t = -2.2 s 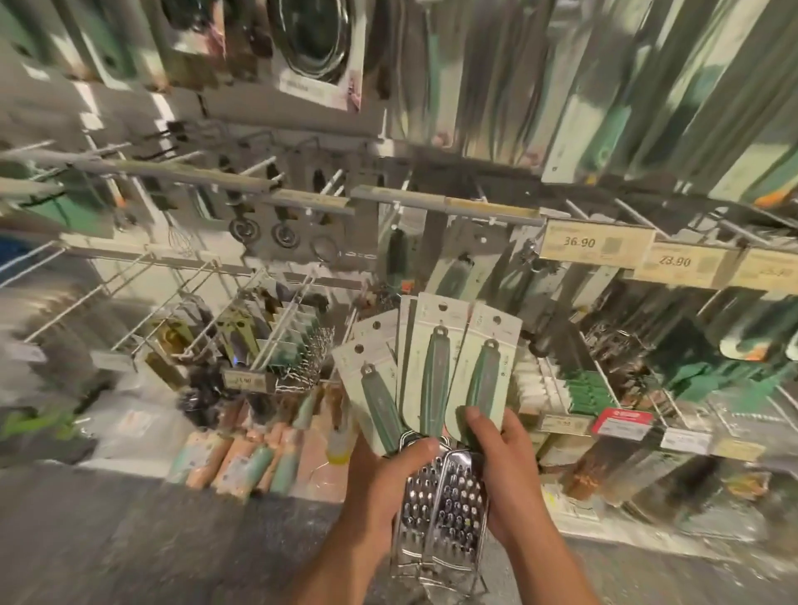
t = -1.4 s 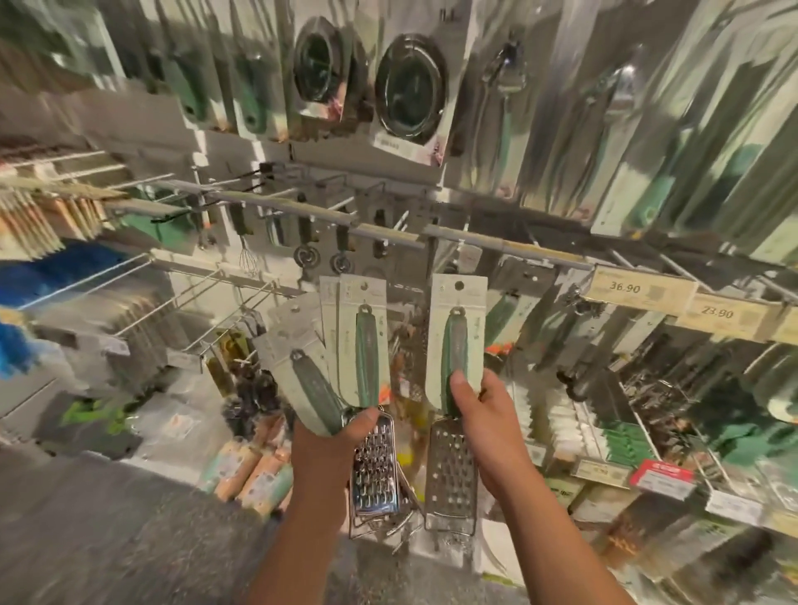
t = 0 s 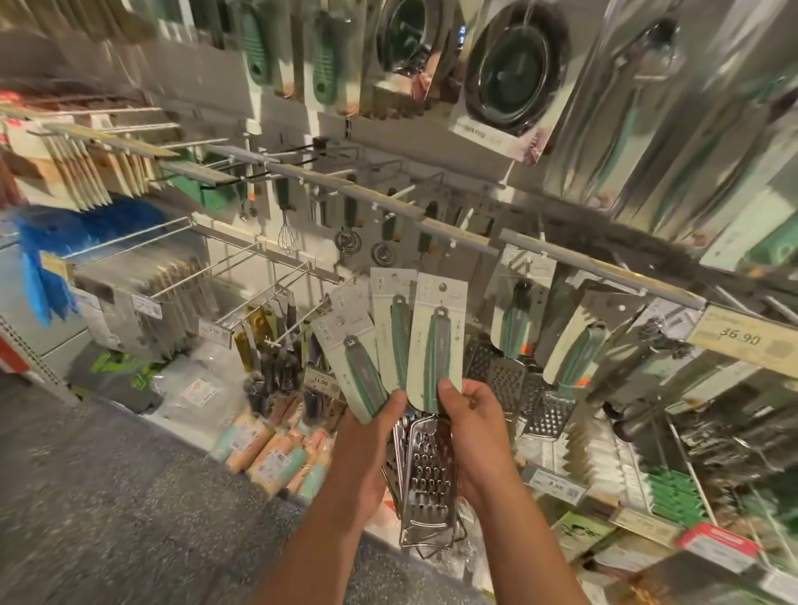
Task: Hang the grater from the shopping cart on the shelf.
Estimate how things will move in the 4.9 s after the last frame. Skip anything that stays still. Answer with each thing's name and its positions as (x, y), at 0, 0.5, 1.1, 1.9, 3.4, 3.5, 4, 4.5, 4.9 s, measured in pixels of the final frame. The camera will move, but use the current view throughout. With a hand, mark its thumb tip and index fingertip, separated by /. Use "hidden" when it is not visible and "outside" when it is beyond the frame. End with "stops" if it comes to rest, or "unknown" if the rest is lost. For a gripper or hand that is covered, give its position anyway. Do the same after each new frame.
green-handled grater on card: (434, 405) (460, 413) (506, 385) (502, 320) hidden hidden hidden hidden hidden
green-handled grater on card: (399, 380) (431, 391) (424, 385) (444, 402) (522, 379) (523, 378) (501, 396) (503, 326) (503, 326)
green-handled grater on card: (372, 402) (398, 403) (387, 387) (407, 405) (409, 423) (404, 422) (391, 422) (400, 427) (421, 424)
left hand: (407, 391)/(394, 374) (425, 399)/(407, 371) (407, 382)/(383, 361) (429, 404)/(416, 377) (412, 396)/(395, 373) (410, 397)/(392, 374) (413, 389)/(391, 361) (417, 384)/(404, 366) (391, 370)/(416, 372)
right hand: (439, 378)/(444, 383) (459, 388)/(466, 383) (508, 356)/(511, 350) (433, 366)/(437, 372) (499, 344)/(519, 337) (501, 343)/(529, 336) (495, 348)/(507, 348) (440, 366)/(438, 357) (421, 387)/(433, 388)

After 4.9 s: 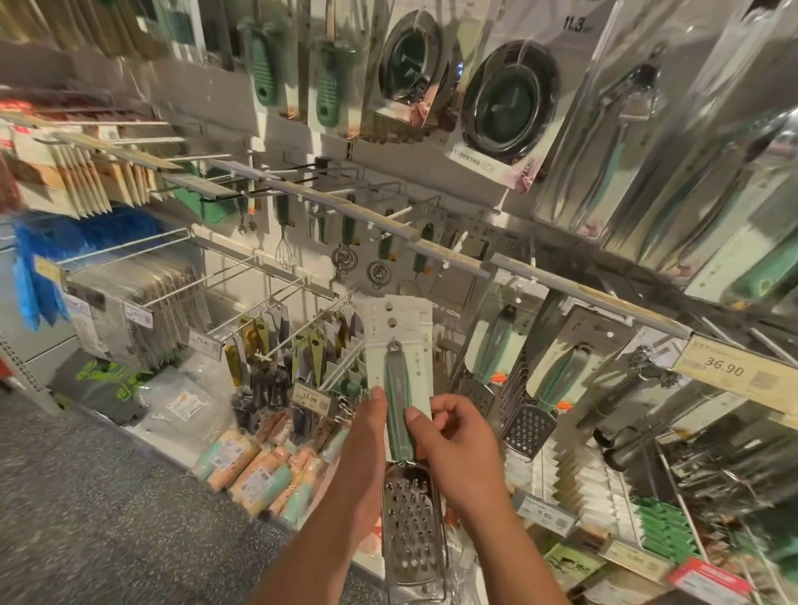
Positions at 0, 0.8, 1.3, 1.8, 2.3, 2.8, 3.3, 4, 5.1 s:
green-handled grater on card: (403, 443) (463, 434) (506, 405) (500, 387) (495, 338) (495, 338) (495, 338) hidden hidden
green-handled grater on card: hidden (398, 422) (394, 416) (386, 402) (401, 415) (414, 431) (431, 436) (489, 413) (490, 352)
green-handled grater on card: hidden hidden hidden hidden hidden hidden (405, 382) (397, 397) (407, 405)
left hand: (380, 388)/(405, 392) (397, 396)/(389, 373) (393, 402)/(397, 390) (387, 388)/(383, 370) (405, 402)/(393, 381) (417, 418)/(395, 383) (419, 418)/(401, 381) (400, 402)/(384, 373) (402, 400)/(395, 379)
right hand: (409, 407)/(422, 408) (471, 414)/(464, 398) (505, 381)/(504, 364) (508, 348)/(518, 344) (449, 391)/(441, 391) (433, 396)/(429, 401) (438, 399)/(441, 401) (498, 366)/(506, 369) (460, 377)/(458, 376)

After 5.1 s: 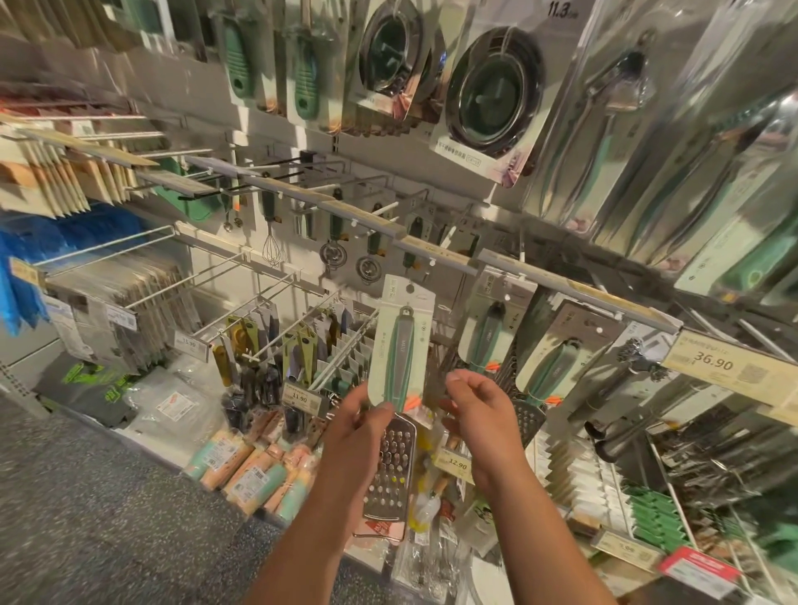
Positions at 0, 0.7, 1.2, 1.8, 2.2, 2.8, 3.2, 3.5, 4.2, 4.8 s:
green-handled grater on card: (395, 405) (443, 402) (468, 410) (475, 352) (475, 352) (475, 352) hidden hidden hidden hidden
left hand: (391, 400)/(383, 379) (417, 413)/(419, 395) (416, 411)/(415, 391) (393, 407)/(393, 389) (430, 439)/(435, 426) outside outside outside outside outside
right hand: (449, 375)/(447, 374) (458, 381)/(456, 375) (489, 366)/(482, 361) (465, 375)/(478, 379) (483, 469)/(477, 473) outside outside unknown

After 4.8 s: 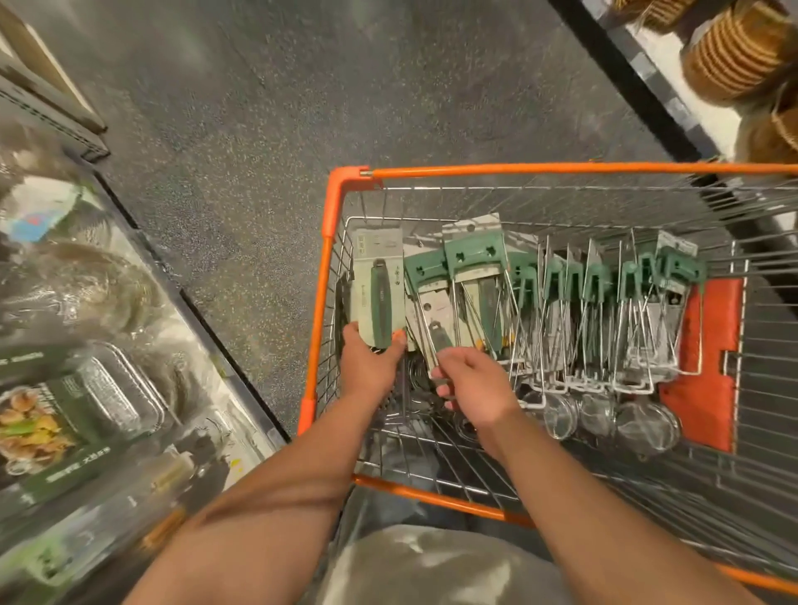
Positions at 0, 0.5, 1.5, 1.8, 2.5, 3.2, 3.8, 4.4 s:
green-handled grater on card: (380, 327) (372, 331) (513, 348) (542, 351) (527, 351) (587, 338) (712, 336) (577, 460)
green-handled wire potato masher: (671, 306) (671, 306) (671, 306) (671, 306) (671, 306) (678, 310) (741, 300) (614, 380)
left hand: (403, 332)/(363, 324) (395, 330)/(372, 317) (504, 329)/(481, 326) (579, 332)/(504, 328) (545, 336)/(482, 337) (616, 321)/(538, 317) (740, 323)/(715, 349) (602, 476)/(594, 422)
right hand: (444, 355)/(433, 354) (438, 332)/(427, 330) (529, 319)/(511, 320) (596, 329)/(576, 317) (639, 331)/(656, 320) (687, 319)/(669, 324) outside/(783, 341) (693, 464)/(689, 500)

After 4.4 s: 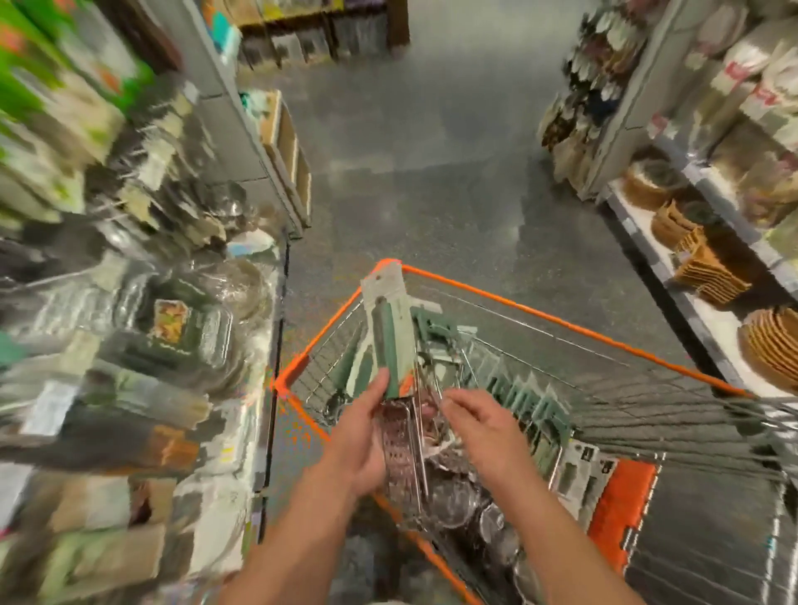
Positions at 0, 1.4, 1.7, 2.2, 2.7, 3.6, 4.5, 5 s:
green-handled grater on card: (397, 384) outside hidden hidden hidden hidden hidden hidden
green-handled wire potato masher: (443, 372) outside outside hidden hidden hidden hidden hidden
left hand: (393, 370)/(425, 393) outside unknown
right hand: (441, 397)/(425, 404) outside outside unknown

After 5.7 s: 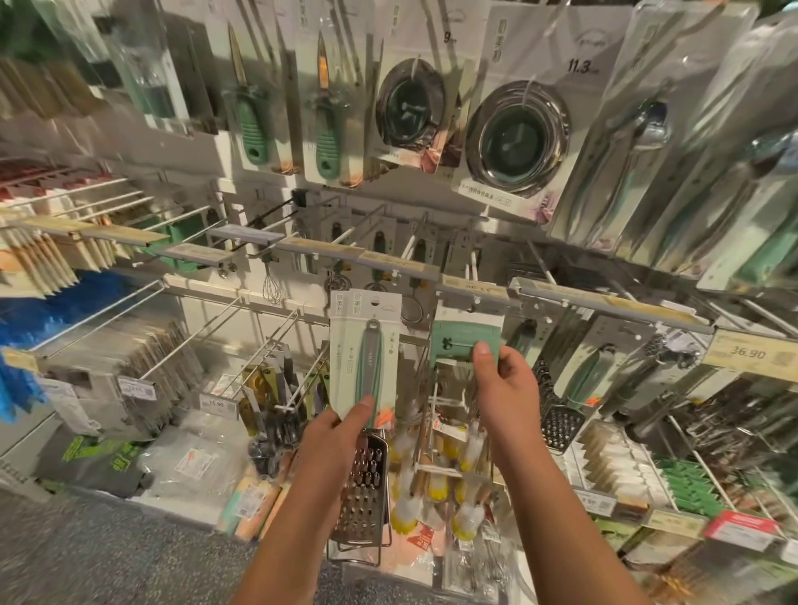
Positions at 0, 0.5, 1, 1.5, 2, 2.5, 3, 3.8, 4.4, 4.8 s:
green-handled grater on card: (365, 418) (360, 419) (380, 442) (447, 453) (525, 440) (516, 404) (510, 377) hidden hidden hidden
green-handled grater on card: hidden hidden hidden (422, 417) (447, 426) (426, 419) (435, 427) (514, 446) (518, 419) (510, 395)
green-handled wire potato masher: (463, 374) (458, 327) (461, 338) stops
left hand: (367, 389)/(361, 398) (355, 392)/(355, 402) (382, 425)/(377, 430) (443, 419)/(434, 420) (449, 414)/(456, 414) (431, 409)/(428, 410) (438, 422)/(432, 421) (491, 433)/(493, 439) (468, 414)/(477, 418) (448, 400)/(459, 403)
right hand: (482, 340)/(471, 353) (466, 330)/(485, 333) (417, 383)/(409, 385) (469, 390)/(472, 413) (547, 373)/(548, 368) (533, 337)/(530, 343) (526, 353)/(543, 358) (533, 382)/(531, 379) (536, 348)/(535, 347) (531, 342)/(529, 342)

